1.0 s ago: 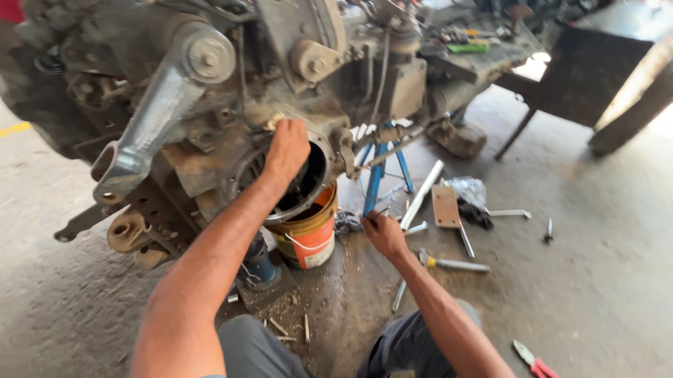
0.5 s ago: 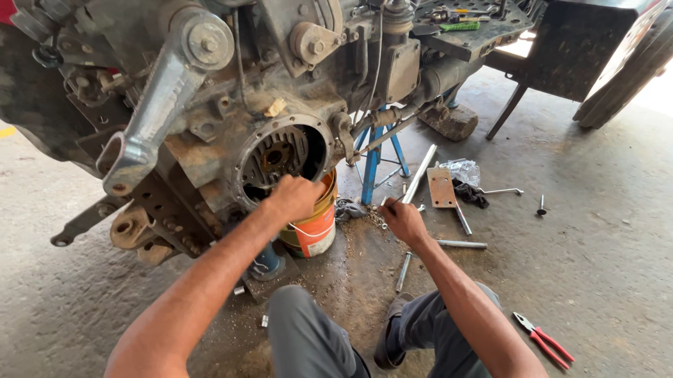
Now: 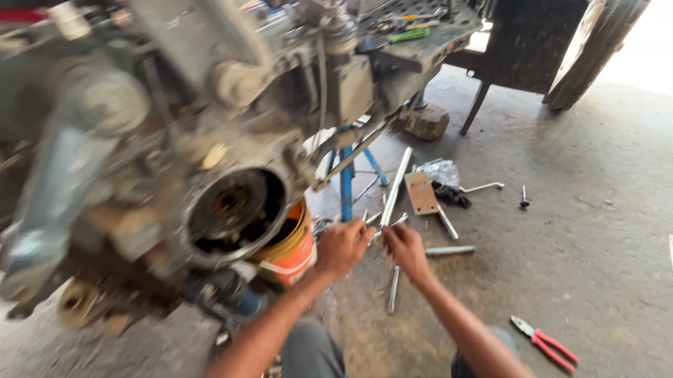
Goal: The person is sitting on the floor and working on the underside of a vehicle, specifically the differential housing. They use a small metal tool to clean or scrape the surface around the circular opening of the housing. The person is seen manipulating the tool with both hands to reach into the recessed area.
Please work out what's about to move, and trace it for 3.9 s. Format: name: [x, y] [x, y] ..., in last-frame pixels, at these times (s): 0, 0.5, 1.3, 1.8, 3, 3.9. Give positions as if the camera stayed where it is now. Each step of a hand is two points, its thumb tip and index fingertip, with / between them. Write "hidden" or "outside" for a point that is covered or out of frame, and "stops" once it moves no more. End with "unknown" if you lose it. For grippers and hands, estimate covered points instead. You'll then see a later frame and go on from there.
thin metal scraping tool: [379, 232] [401, 224] [426, 215] [427, 191] [401, 233] [395, 234]
left hand: [373, 231]/[362, 236] [409, 220]/[424, 233] [421, 203]/[430, 212] [423, 189]/[433, 195] [405, 217]/[408, 226] [396, 222]/[402, 230]
right hand: [386, 229]/[385, 238] [416, 246]/[413, 239] [425, 218]/[424, 217] [426, 200]/[425, 195] [407, 250]/[400, 236] [398, 253]/[395, 253]

